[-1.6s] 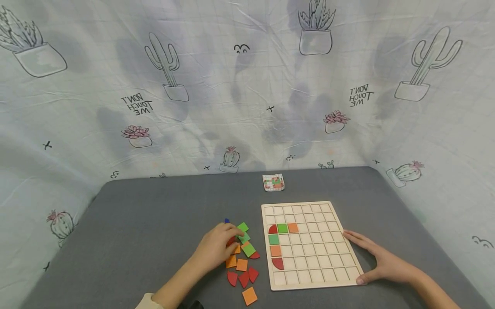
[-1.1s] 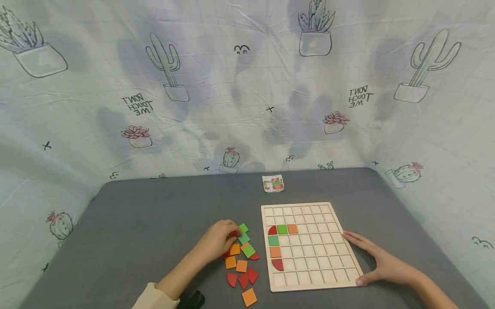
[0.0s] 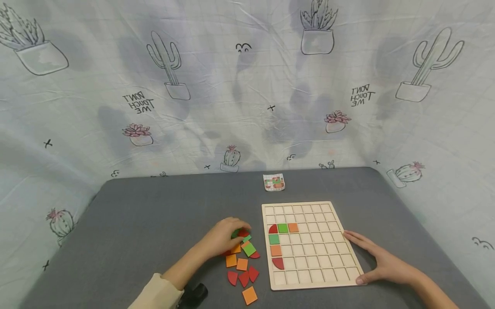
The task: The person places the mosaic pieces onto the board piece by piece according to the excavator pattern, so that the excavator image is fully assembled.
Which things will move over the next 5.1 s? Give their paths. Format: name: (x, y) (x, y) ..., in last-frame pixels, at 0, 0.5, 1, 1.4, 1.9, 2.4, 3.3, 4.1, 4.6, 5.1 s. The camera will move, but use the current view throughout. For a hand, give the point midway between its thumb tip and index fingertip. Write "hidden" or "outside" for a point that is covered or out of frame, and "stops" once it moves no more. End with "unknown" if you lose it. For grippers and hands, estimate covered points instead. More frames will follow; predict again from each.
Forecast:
red quarter-circle tile: (243, 234) (242, 233) (241, 233) (255, 237) (284, 256) (287, 259) stops
left hand: (245, 236) (247, 236) (244, 236) (258, 241) (289, 262) (292, 263) (290, 262) (233, 219) stops

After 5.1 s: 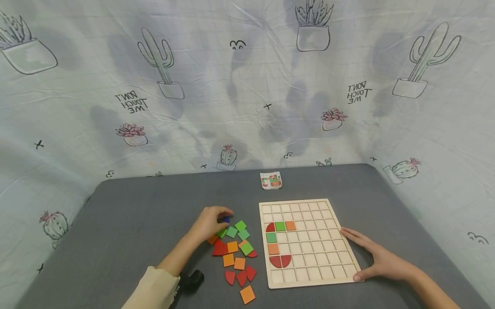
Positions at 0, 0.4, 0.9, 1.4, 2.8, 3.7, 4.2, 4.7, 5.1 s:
blue semicircle tile: (226, 220) (227, 219) (262, 217) (320, 219) (334, 222) stops
left hand: (228, 222) (230, 222) (266, 219) (323, 223) (338, 224) (283, 217) (231, 230) (219, 256) (219, 254)

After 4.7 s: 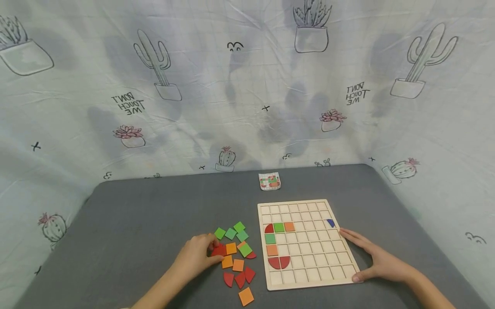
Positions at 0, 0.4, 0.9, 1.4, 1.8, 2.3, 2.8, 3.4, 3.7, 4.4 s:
red quarter-circle tile: (217, 248) (218, 249) (216, 248) (214, 249) (212, 250) (211, 250) (247, 233) (287, 217) (292, 214) (298, 215)
left hand: (218, 257) (219, 255) (218, 252) (217, 252) (215, 253) (216, 252) (251, 235) (291, 219) (297, 216) (302, 217)

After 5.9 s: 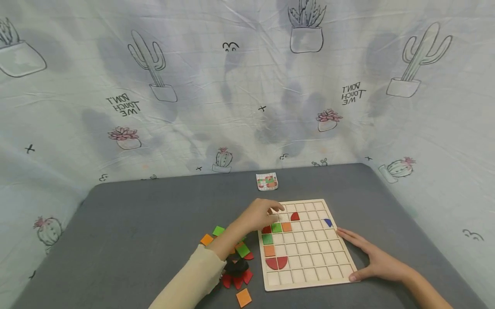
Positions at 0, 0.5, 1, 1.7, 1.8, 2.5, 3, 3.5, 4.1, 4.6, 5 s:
wooden grid board: (302, 243) (302, 243) (302, 243) (302, 243) (301, 244) (293, 235) stops
green square tile: (218, 231) (218, 231) (218, 231) (218, 231) (218, 229) (218, 224) (252, 217) (285, 216) stops
left hand: (278, 216) (224, 227) (219, 231) (219, 232) (219, 231) (221, 225) (255, 219) (289, 218) (292, 218) (290, 219) (259, 213)
right hand: (343, 254) (343, 254) (343, 255) (343, 256) (343, 256) (333, 246) (332, 242) stops

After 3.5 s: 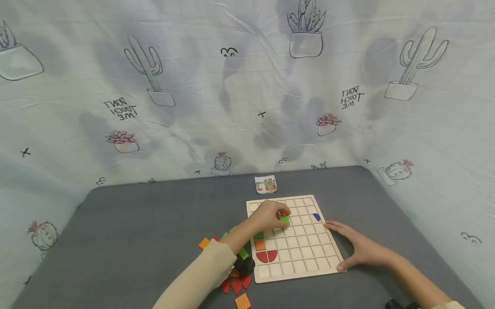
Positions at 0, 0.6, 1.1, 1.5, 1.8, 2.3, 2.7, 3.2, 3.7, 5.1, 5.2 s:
red quarter-circle tile: (216, 239) (216, 239) (216, 239) (216, 239) (216, 239) (217, 242) (216, 240) (216, 240) (216, 239) (265, 220) (271, 219)
left hand: (287, 222) (290, 222) (289, 223) (257, 218) (228, 228) (217, 245) (217, 242) (218, 243) (219, 242) (269, 222) (275, 221)

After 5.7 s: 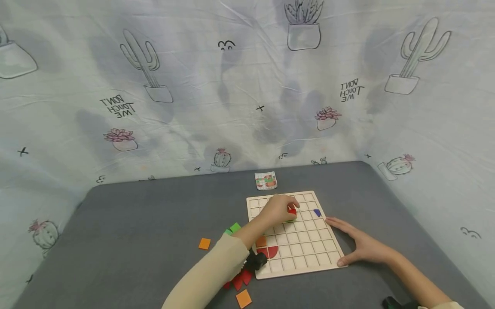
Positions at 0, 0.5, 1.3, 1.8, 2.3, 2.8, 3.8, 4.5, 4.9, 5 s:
light orange square tile: (238, 247) (238, 247) (238, 247) (238, 247) (238, 247) (238, 247) hidden (236, 245) (237, 235) (240, 232)
left hand: (296, 214) (299, 216) (297, 217) (266, 215) (232, 227) (221, 246) (240, 254) (238, 248) (239, 237) (242, 234)

